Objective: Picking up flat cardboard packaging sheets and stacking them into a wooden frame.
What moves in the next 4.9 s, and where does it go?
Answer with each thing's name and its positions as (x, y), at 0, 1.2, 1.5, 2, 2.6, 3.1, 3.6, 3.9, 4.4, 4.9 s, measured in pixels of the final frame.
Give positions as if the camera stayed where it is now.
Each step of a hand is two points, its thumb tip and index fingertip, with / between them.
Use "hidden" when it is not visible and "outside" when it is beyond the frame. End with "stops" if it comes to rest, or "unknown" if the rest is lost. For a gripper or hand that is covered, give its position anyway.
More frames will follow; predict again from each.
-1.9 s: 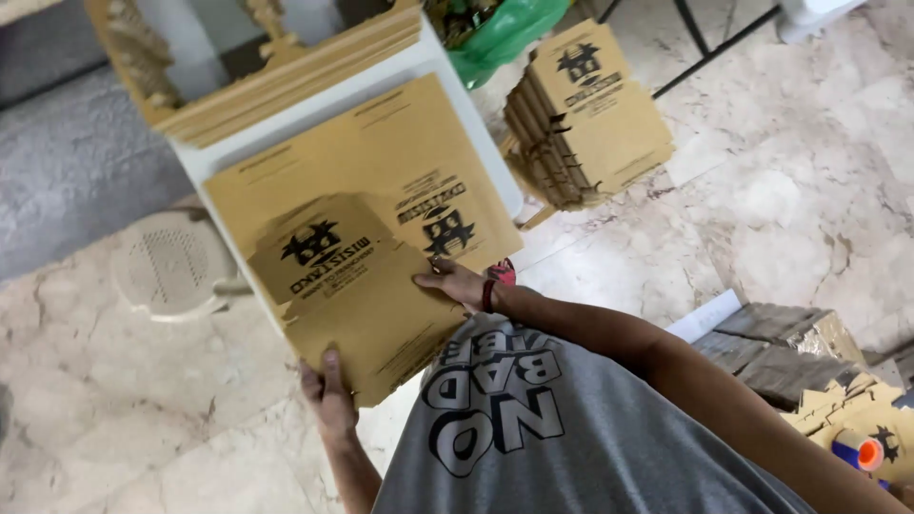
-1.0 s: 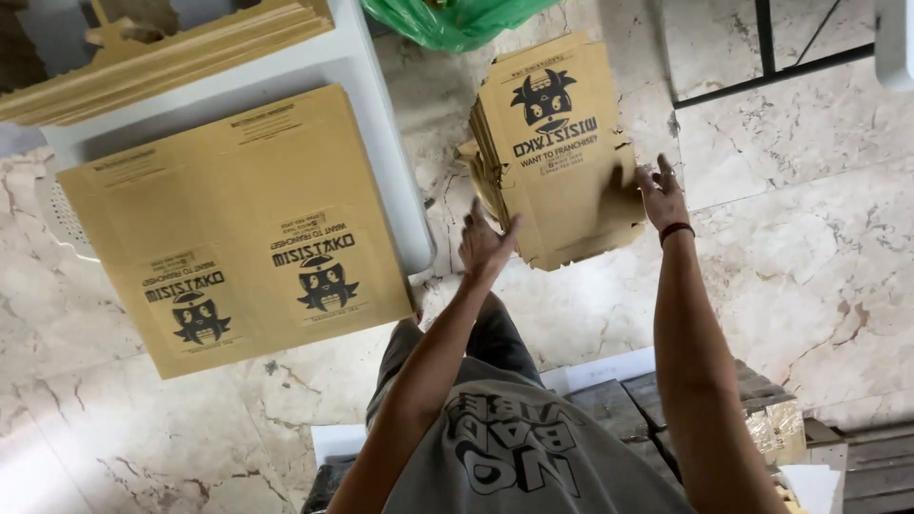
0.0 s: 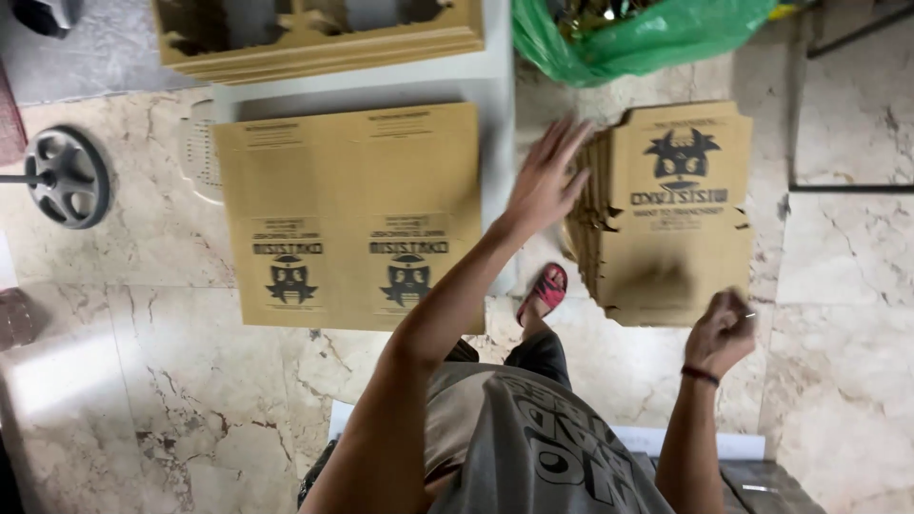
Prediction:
large cardboard sheets with two printed logos: (350, 214) (302, 222) (306, 222) (311, 224) (312, 218) (311, 226) (320, 260) (322, 265) stops
left hand: (578, 166)/(579, 121) (219, 291)/(216, 296) (222, 291)/(221, 292) (225, 293)/(226, 283) (236, 294)/(231, 277) (233, 299)/(228, 278) (228, 338)/(225, 316) (321, 335)/(300, 298) (403, 333)/(434, 301) (398, 329)/(435, 302)
right hand: (709, 291)/(720, 290) (449, 305)/(464, 312) (450, 305)/(468, 314) (453, 302)/(476, 308) (426, 302)/(457, 302) (404, 319)/(415, 317) (430, 344)/(444, 347) (427, 365)/(439, 373) (420, 364)/(429, 369) (421, 375)/(429, 375)

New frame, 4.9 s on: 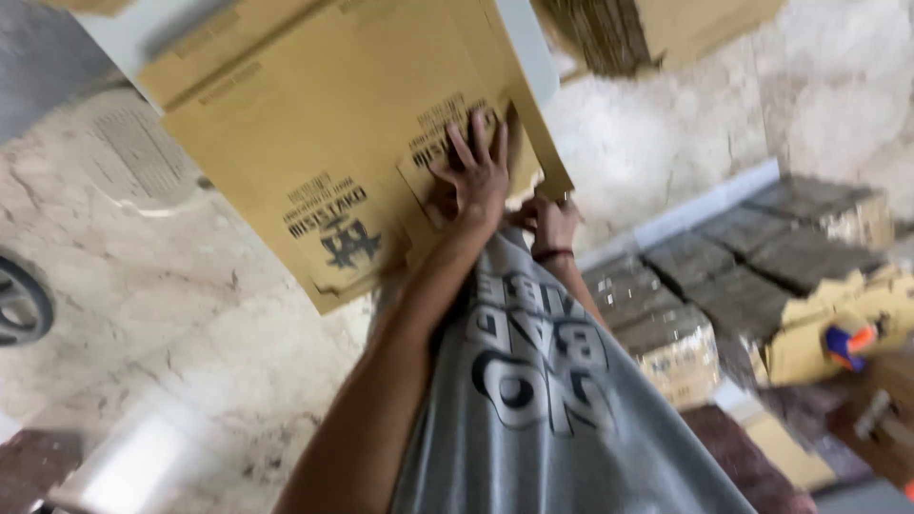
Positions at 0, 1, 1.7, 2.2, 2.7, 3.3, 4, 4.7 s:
large cardboard sheets with two printed logos: (368, 136) (361, 119) (359, 129) (351, 109) (355, 101) (358, 124) (370, 146) (361, 156)
left hand: (479, 165)/(503, 113) (478, 101)/(476, 25) (484, 79)/outside (455, 70)/outside (479, 71)/outside (377, 193)/(360, 130) (396, 244)/(370, 183) (382, 247)/(374, 186)
right hand: (531, 190)/(538, 186) (517, 117)/(522, 138) (515, 60)/(522, 84) (524, 22)/(532, 65) (529, 22)/(513, 74) (444, 229)/(451, 232) (399, 245)/(417, 248) (385, 269)/(400, 260)

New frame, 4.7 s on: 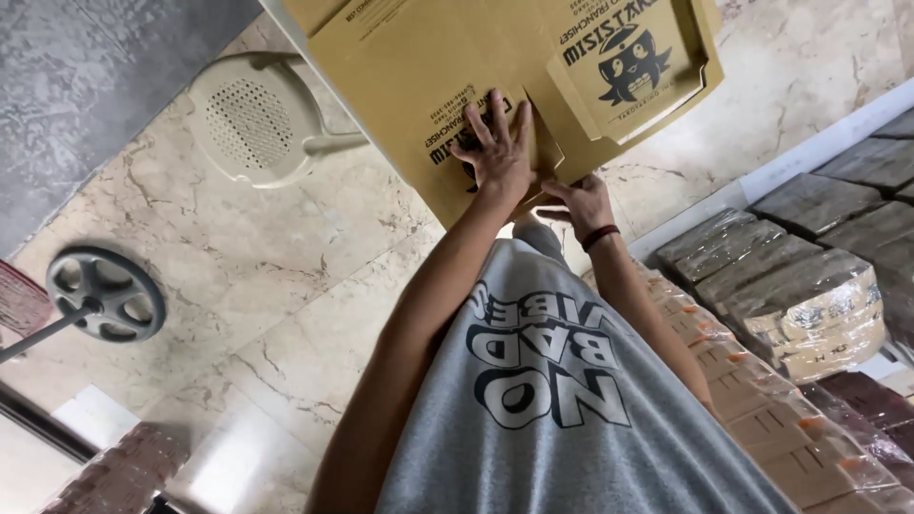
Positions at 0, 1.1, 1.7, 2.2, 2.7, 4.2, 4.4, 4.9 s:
large cardboard sheets with two printed logos: (514, 64) (524, 80) (498, 71) (508, 42) (512, 35) (459, 37) (488, 50) (498, 40)
left hand: (527, 175)/(522, 103) (498, 201)/(477, 113) (418, 196)/(412, 193) (423, 194)/(449, 201) (391, 179)/(436, 181) (383, 123)/(394, 125) (332, 144)/(378, 156) (452, 219)/(461, 213)
right hand: (543, 188)/(555, 180) (479, 223)/(480, 234) (462, 231)/(472, 251) (445, 185)/(486, 188) (420, 164)/(466, 161) (403, 152)/(443, 139) (415, 150)/(452, 160) (546, 126)/(585, 126)

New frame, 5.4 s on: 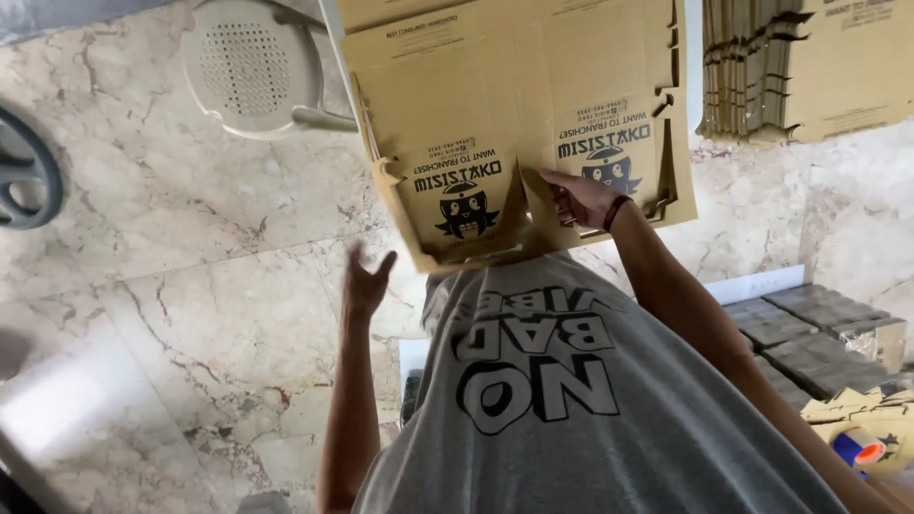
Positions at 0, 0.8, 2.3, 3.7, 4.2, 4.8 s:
large cardboard sheets with two printed logos: (517, 114) (536, 112) (526, 118) (522, 97) (529, 78) (552, 86)
left hand: (390, 245)/(367, 235) (508, 141)/(488, 67) (475, 257)/(434, 279) (555, 116)/(562, 139) (532, 89)/(562, 118) (589, 69)/(610, 123)
right hand: (538, 173)/(555, 194) (545, 140)/(522, 171) (536, 151)/(530, 169) (549, 121)/(569, 131) (543, 120)/(572, 144) (533, 78)/(545, 99)

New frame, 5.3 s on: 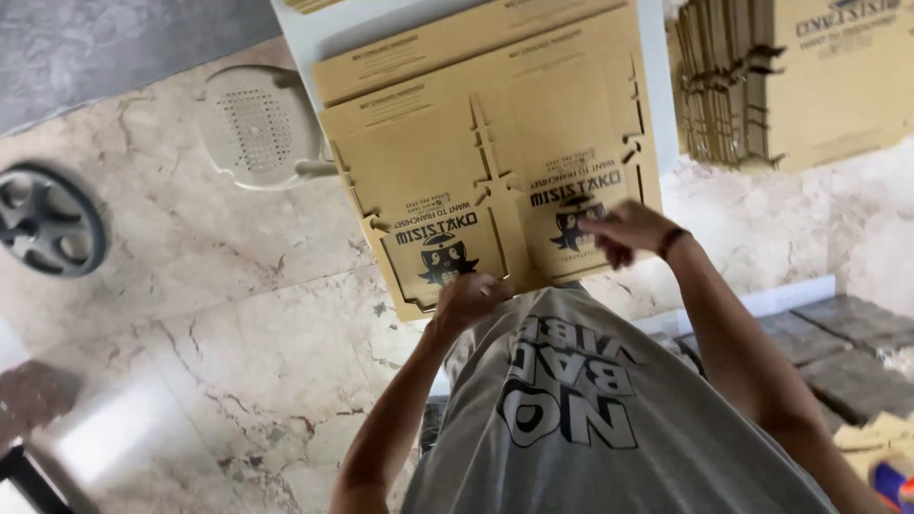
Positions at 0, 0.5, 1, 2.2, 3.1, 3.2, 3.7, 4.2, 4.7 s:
large cardboard sheets with two printed logos: (493, 164) (496, 194) (504, 225) (729, 266) (502, 185) (501, 180) (507, 164) (507, 166) (499, 171)
left hand: (509, 276)/(490, 272) (503, 95)/(494, 62) (500, 134)/(501, 88) (517, 222)/(546, 156) (406, 308)/(381, 303) (401, 309)/(376, 304) (410, 303)/(396, 289) (410, 291)/(385, 279) (631, 220)/(608, 159)
right hand: (576, 226)/(604, 257) (544, 267)/(523, 260) (544, 290)/(544, 282) (813, 379)/(822, 349) (686, 202)/(710, 197) (679, 223)/(693, 213) (663, 228)/(662, 218) (659, 229)/(657, 225) (661, 238)/(661, 238)

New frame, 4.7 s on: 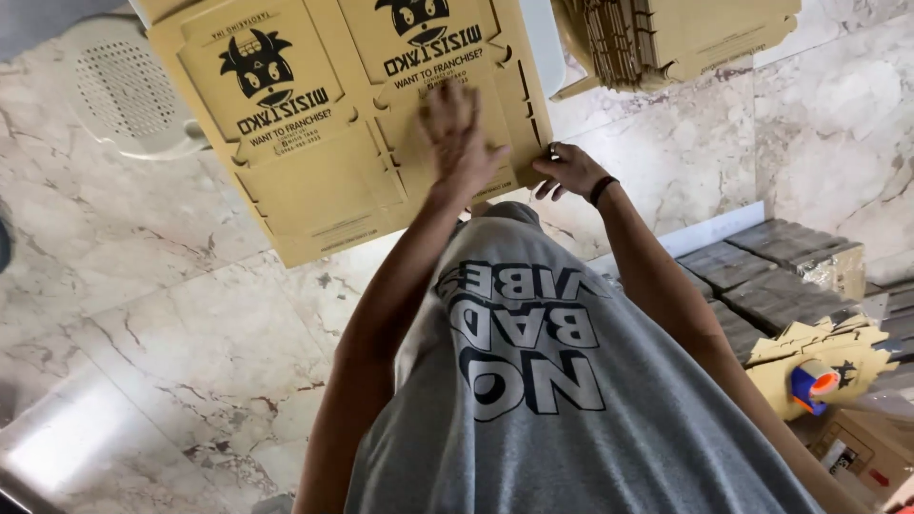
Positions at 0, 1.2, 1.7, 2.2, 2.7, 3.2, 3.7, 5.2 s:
large cardboard sheets with two printed logos: (357, 107) (350, 97) (353, 96) (365, 81) (364, 94) (355, 115) (364, 103) (359, 121)
left hand: (507, 151)/(468, 84) (487, 152)/(504, 83) (500, 160)/(506, 80) (482, 143)/(508, 85) (503, 160)/(504, 92) (411, 169)/(467, 164) (476, 192)/(481, 153) (413, 165)/(473, 162)
right hand: (535, 166)/(538, 167) (531, 164)/(535, 163) (522, 160)/(531, 172) (520, 164)/(543, 177) (498, 204)/(525, 212) (456, 209)/(453, 217) (434, 202)/(429, 233) (414, 202)/(403, 217)

